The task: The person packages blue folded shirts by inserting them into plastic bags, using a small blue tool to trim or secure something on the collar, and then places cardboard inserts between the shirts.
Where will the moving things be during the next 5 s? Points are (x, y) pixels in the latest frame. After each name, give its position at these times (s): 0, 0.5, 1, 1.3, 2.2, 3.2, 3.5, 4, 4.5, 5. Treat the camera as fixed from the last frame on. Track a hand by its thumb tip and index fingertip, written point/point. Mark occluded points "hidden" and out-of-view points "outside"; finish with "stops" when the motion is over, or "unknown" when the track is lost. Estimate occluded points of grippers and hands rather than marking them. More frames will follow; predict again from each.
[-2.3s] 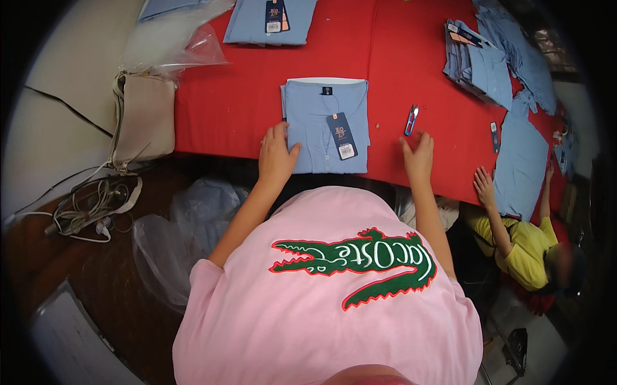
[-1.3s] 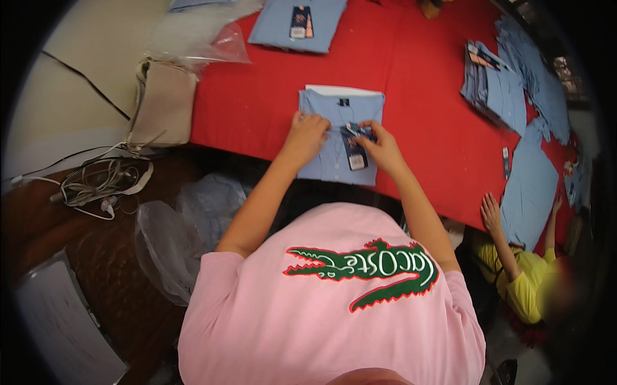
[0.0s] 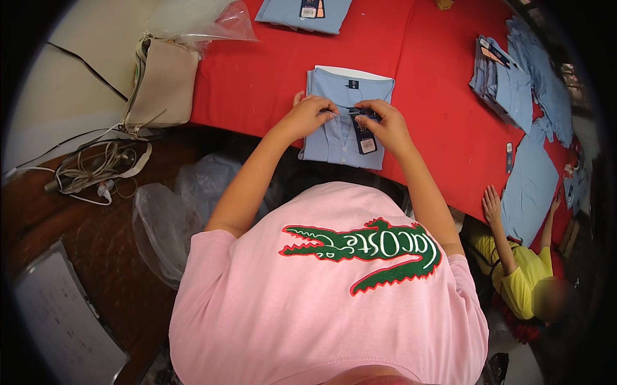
blue thread snips: (361, 112) (351, 112) (350, 112) (357, 103) (417, 136) (374, 123) (356, 118) (380, 129) (368, 121) (357, 113)
folded light blue shirt with hang tag: (347, 117) (347, 117) (347, 117) (347, 117) (347, 117) (349, 116) (346, 110) (347, 113) (340, 110) (338, 107)
left hand: (332, 117)/(334, 116) (332, 113)/(333, 113) (334, 111)/(334, 114) (333, 112)/(333, 116) (362, 107)/(351, 107) (355, 127)/(353, 122) (346, 121)/(350, 130) (338, 118)/(342, 123) (337, 116)/(339, 119) (337, 116)/(341, 116)
right hand: (359, 119)/(359, 108) (352, 120)/(350, 110) (351, 117)/(349, 107) (355, 109)/(354, 101) (412, 136)/(417, 132) (369, 127)/(370, 112) (359, 125)/(360, 114) (383, 134)/(384, 125) (446, 143)/(440, 144) (352, 116)/(355, 119)

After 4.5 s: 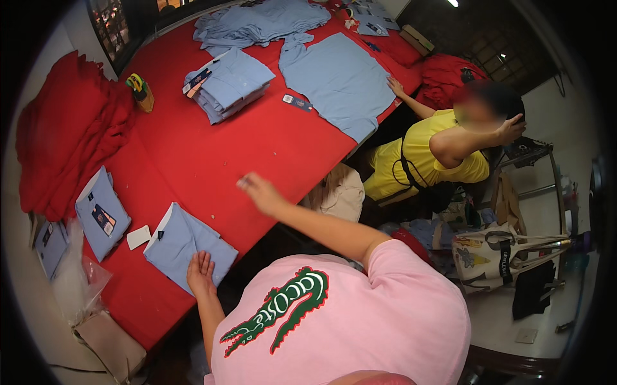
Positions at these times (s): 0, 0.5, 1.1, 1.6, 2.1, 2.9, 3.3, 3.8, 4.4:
blue thread snips: (201, 238) (193, 242) (200, 250) (202, 248) (203, 231) (205, 247) (204, 247) (224, 196) (192, 256)
left hand: (192, 255)/(197, 253) (192, 255)/(197, 250) (193, 256)/(197, 252) (194, 254)/(199, 250) (200, 252)/(205, 248) (202, 252)/(207, 248) (202, 251)/(207, 247) (186, 266)/(181, 259) (184, 261)/(180, 260)
right hand: (240, 182)/(243, 184) (193, 248)/(199, 244) (202, 257)/(208, 250) (203, 253)/(209, 248) (206, 235)/(212, 231) (210, 249)/(212, 241) (210, 248)/(211, 239) (222, 200)/(229, 199) (197, 259)/(197, 249)

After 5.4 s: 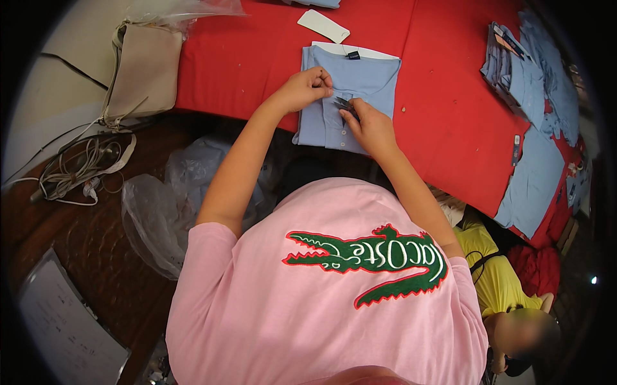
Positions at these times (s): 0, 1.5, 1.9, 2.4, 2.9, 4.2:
blue thread snips: (346, 105) (439, 119) stops
left hand: (331, 93)/(329, 87) (314, 65)/(313, 57) (284, 76)/(282, 76) (304, 94)/(297, 82) (327, 63)/(320, 61) (301, 59)/(301, 62)
right hand: (342, 112)/(352, 105) (378, 70)/(382, 62) (401, 90)/(401, 92) (403, 103)/(402, 97) (506, 363)/(504, 359) (398, 132)/(401, 128)

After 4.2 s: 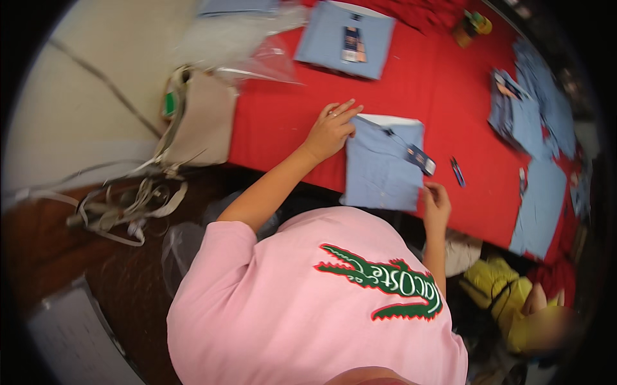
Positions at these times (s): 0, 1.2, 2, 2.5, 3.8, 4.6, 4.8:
clear plastic bag: (262, 63) (304, 94) (336, 146) (330, 146) (319, 145) (326, 132) (324, 137)
clear plastic bag: hidden (283, 99) (324, 149) (320, 148) (310, 147) (304, 139) (300, 146)
left hand: (348, 128)/(348, 130) (335, 136)/(332, 127) (285, 153)/(270, 136) (272, 148)/(266, 146) (291, 135)/(272, 114) (312, 137)/(304, 126) (329, 146)/(325, 136)
right hand: (426, 188)/(428, 184) (345, 119)/(348, 108) (425, 137)/(413, 137) (439, 255)/(432, 255) (481, 191)/(484, 191) (342, 182)/(353, 156) (312, 165)/(320, 144)

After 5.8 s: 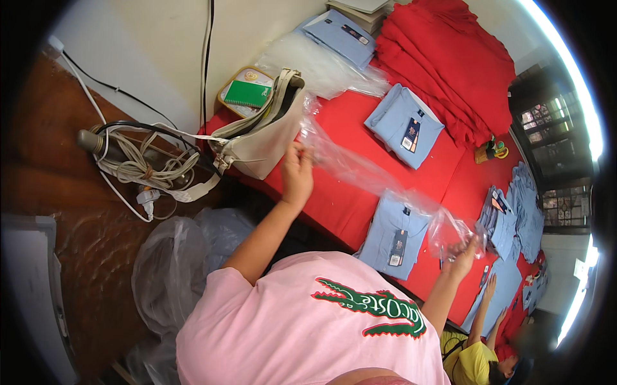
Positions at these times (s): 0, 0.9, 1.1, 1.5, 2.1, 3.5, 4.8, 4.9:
clear plastic bag: (442, 229) (406, 223) (414, 228) (453, 240) (446, 268) (391, 304) (359, 225) (341, 207)
clear plastic bag: (345, 164) (340, 143) (343, 144) (333, 147) (333, 132) stops
left hand: (308, 149)/(305, 152) (371, 181)/(368, 155) (360, 171)/(357, 146) (344, 159)/(340, 133) (405, 246)/(400, 255) (393, 290)/(385, 293) (344, 193)/(337, 194) (329, 174)/(321, 173)
right hand: (474, 236)/(467, 235) (424, 253)/(419, 250) (439, 257)/(435, 255) (472, 281)/(470, 277) (460, 301)/(453, 289) (416, 314)/(416, 306) (411, 235)/(406, 229) (418, 214)/(414, 207)

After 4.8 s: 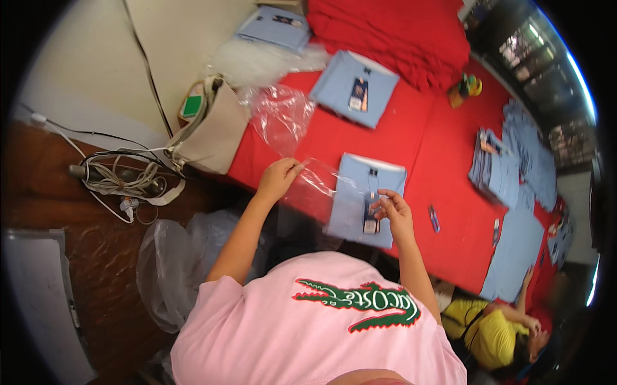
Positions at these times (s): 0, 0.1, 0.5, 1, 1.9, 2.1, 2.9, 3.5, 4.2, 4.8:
clear plastic bag: (328, 197) (311, 184) (298, 179) (293, 188) (294, 166) (329, 146) (380, 141) stops
white cardboard insert sheets: outside outside outside outside (460, 173) (456, 197) (444, 213) (448, 202) (450, 192) (454, 187)
left hand: (303, 168)/(299, 171) (289, 154)/(282, 155) (275, 149)/(271, 150) (274, 156)/(270, 155) (297, 131)/(300, 122) (360, 93)/(364, 79) (415, 192)/(418, 171) (414, 194)/(421, 176) (419, 193)/(420, 174) (425, 192)/(429, 181)
right hand: (385, 198)/(380, 192) (386, 173)/(381, 168) (329, 44)/(329, 38) outside (489, 247)/(484, 237) (456, 252)/(451, 246) (450, 210)/(456, 202) (432, 188)/(436, 175) (430, 189)/(435, 171) (432, 190)/(437, 177)

